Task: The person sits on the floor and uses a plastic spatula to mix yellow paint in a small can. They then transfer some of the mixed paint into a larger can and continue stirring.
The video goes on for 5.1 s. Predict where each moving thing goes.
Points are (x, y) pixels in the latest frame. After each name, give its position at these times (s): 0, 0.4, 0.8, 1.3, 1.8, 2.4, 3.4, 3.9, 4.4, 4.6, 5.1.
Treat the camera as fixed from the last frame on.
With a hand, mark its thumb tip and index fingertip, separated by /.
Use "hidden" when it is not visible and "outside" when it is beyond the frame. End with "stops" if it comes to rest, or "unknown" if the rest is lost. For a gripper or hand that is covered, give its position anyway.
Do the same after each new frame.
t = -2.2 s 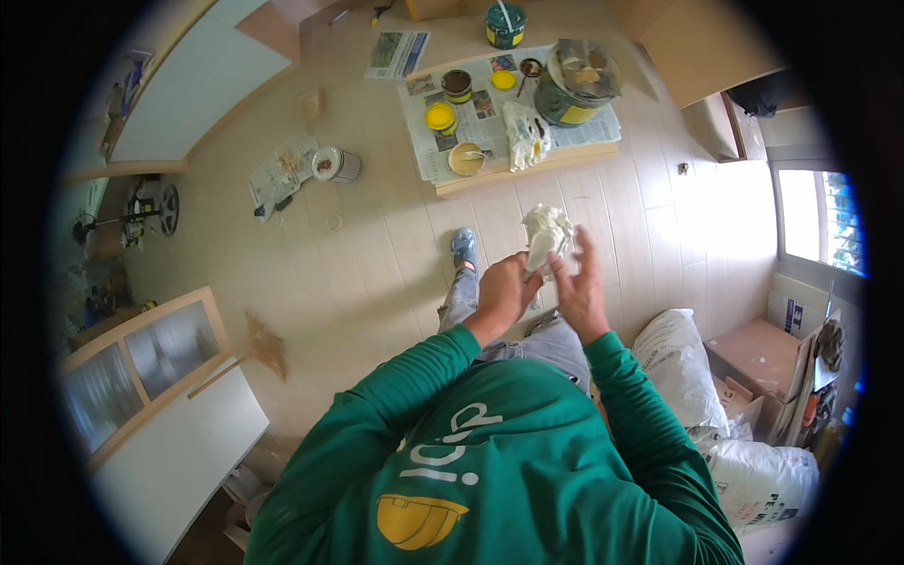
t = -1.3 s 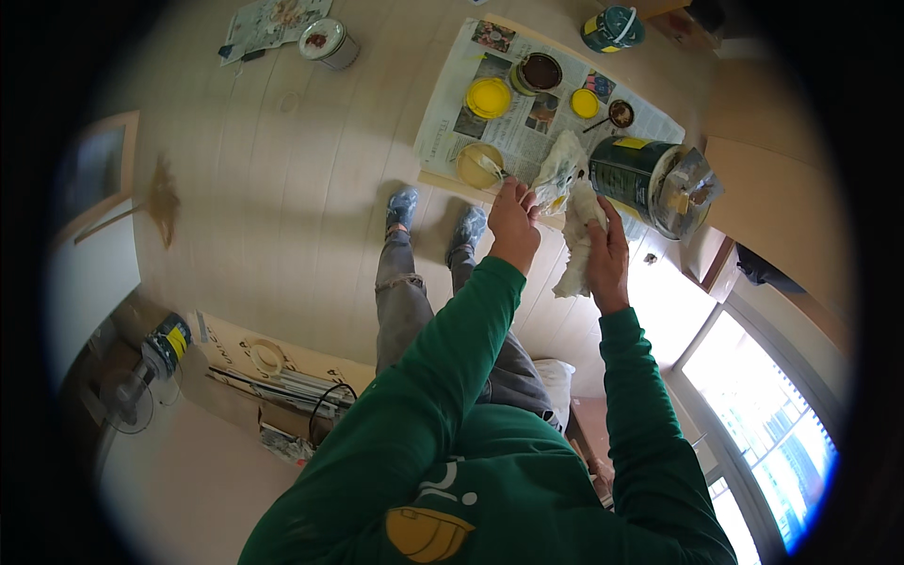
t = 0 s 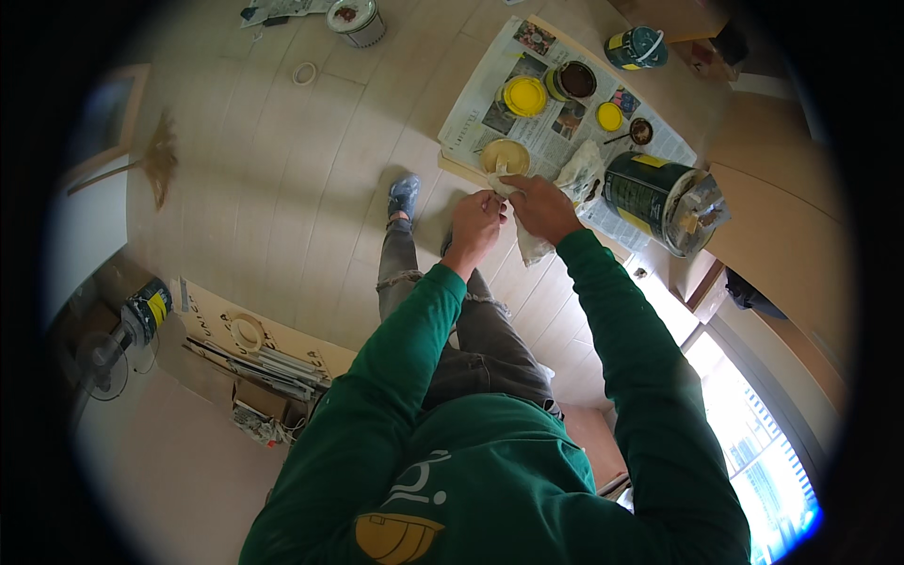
white rag: (525, 226) (540, 227) (541, 235) (535, 242) (585, 255) (549, 145) (559, 150) stops
small mixing spatula: (499, 189) (501, 189) (489, 164) (499, 162) (492, 165) (488, 162) (525, 163) (531, 157) (550, 168) (565, 196) (659, 251)
plastic cup of yellowish paint: (504, 160) (504, 160) (504, 160) (504, 160) (504, 160) (504, 160) (504, 158) (496, 159) (515, 176) (528, 181) (588, 213)
left hand: (498, 198)/(506, 206) (501, 193)/(508, 199) (478, 184)/(483, 192) (483, 182)/(487, 188) (475, 181)/(477, 189) (470, 177)/(471, 187) (485, 189)/(483, 141) (492, 185)/(482, 139) (500, 202)/(498, 147) (507, 207)/(510, 144) (541, 223)/(562, 146)
right hand: (511, 195)/(503, 181) (526, 189)/(511, 183) (544, 201)/(532, 185) (530, 201)/(522, 186) (597, 245)/(591, 234) (558, 144)/(563, 137) (535, 184)/(533, 188) (545, 168)/(545, 171) (563, 174)/(564, 178) (575, 196)/(572, 195) (654, 244)/(632, 237)

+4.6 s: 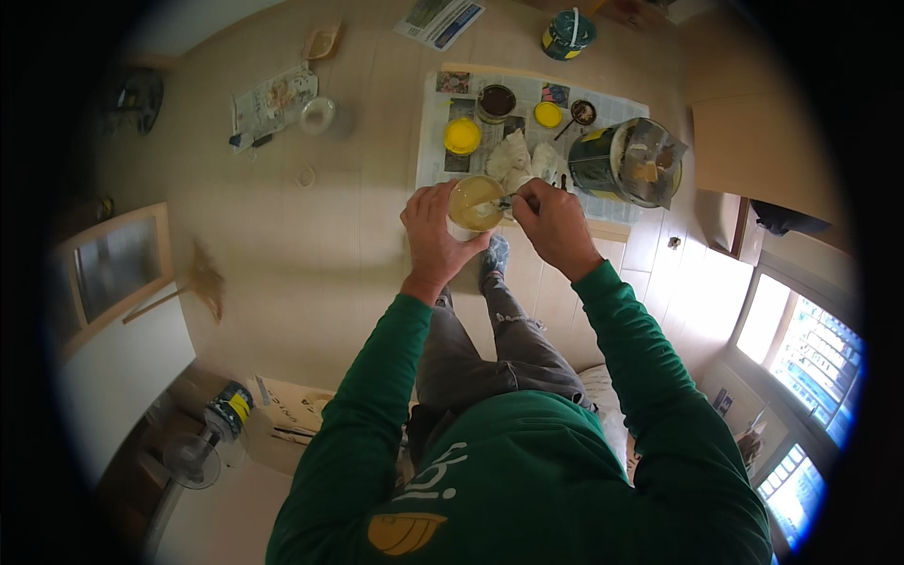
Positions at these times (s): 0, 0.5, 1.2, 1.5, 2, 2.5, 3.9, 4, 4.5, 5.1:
small mixing spatula: (494, 205) (513, 195) (535, 214) (486, 202) (461, 192) (452, 187) (468, 179) stops
plastic cup of yellowish paint: (476, 205) (476, 207) (515, 229) (472, 211) (450, 197) (445, 191) (458, 185) stops
large green thinner can: (621, 162) (621, 162) (621, 162) (621, 162) (621, 162) (621, 162) (606, 241) (589, 239) (539, 273) (436, 285)
paint-stained square metal sheet: (651, 161) (651, 161) (651, 161) (637, 161) (652, 181) (709, 135) (611, 154) stops
left hand: (483, 231)/(456, 182) (482, 234)/(443, 175) (524, 261)/(492, 199) (482, 236)/(452, 189) (453, 218)/(435, 180) (455, 212)/(428, 180) (653, 275)/(640, 245) (667, 290)/(656, 252) (556, 298)/(555, 265) (396, 180)/(445, 195)
right hand: (521, 199)/(524, 199) (574, 207)/(562, 211) (622, 215)/(619, 218) (657, 199)/(650, 204) (674, 223)/(664, 224) (722, 177)/(714, 173) (625, 197)/(609, 207) (626, 207)/(600, 218) (575, 230)/(552, 238) (441, 273)/(431, 283)

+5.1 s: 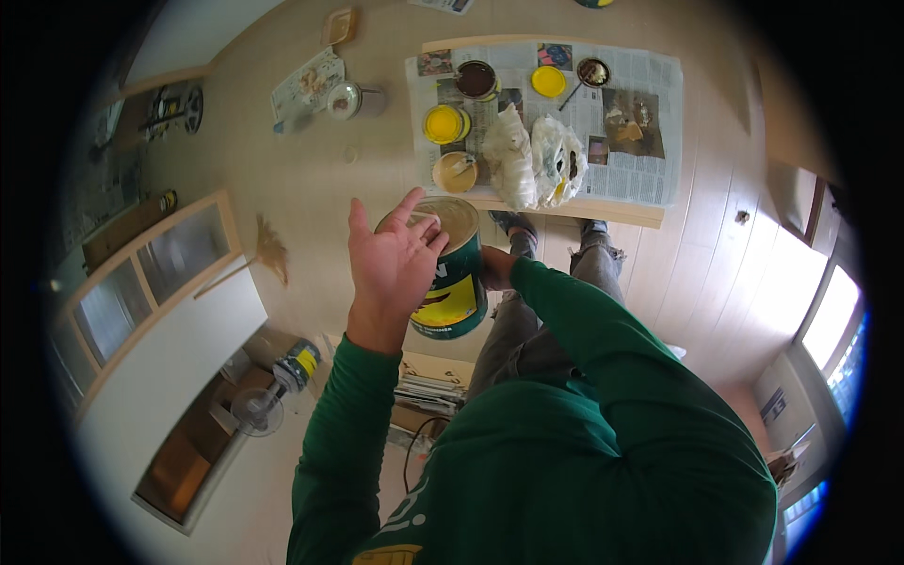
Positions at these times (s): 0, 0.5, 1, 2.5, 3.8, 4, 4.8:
large green thinner can: (444, 271) (432, 257) (430, 248) (429, 245) (499, 268) (585, 256) (661, 209)
left hand: (353, 198)/(424, 193) (370, 144)/(426, 159) (375, 127)/(430, 144) (381, 119)/(435, 140) (394, 266)/(471, 273) (496, 252)/(564, 264) (688, 253)/(685, 226)
right hand: (458, 254)/(449, 264) (439, 268)/(429, 261) (441, 285)/(422, 261) (432, 264)/(419, 265) (552, 238)/(539, 227) (642, 228)/(625, 208) (670, 250)/(672, 233)

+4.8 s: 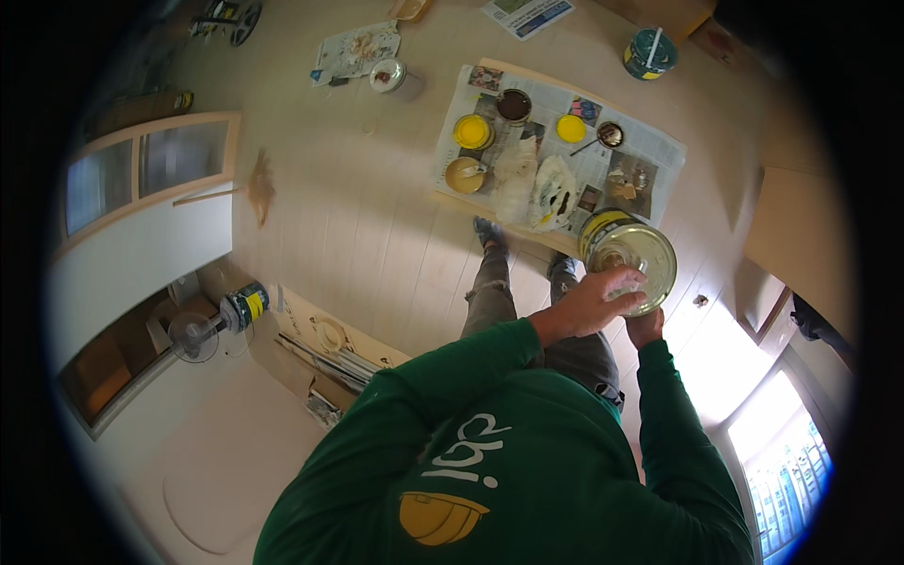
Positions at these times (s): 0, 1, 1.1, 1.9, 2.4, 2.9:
small mixing spatula: (473, 169) (483, 172) (485, 173) (512, 303) (643, 457) (688, 489)
plastic cup of yellowish paint: (465, 175) (473, 175) (473, 176) (505, 281) (621, 410) (655, 449)
left hand: (637, 298)/(641, 277) (490, 201)/(466, 157) (491, 198)/(467, 156) (530, 297)/(500, 237) (614, 401)/(631, 361) (640, 433)/(672, 404)
right hand: (624, 301)/(631, 287) (500, 174)/(516, 173) (504, 175)/(517, 177) (557, 288)/(571, 279) (681, 427)/(684, 420) (707, 459)/(714, 452)

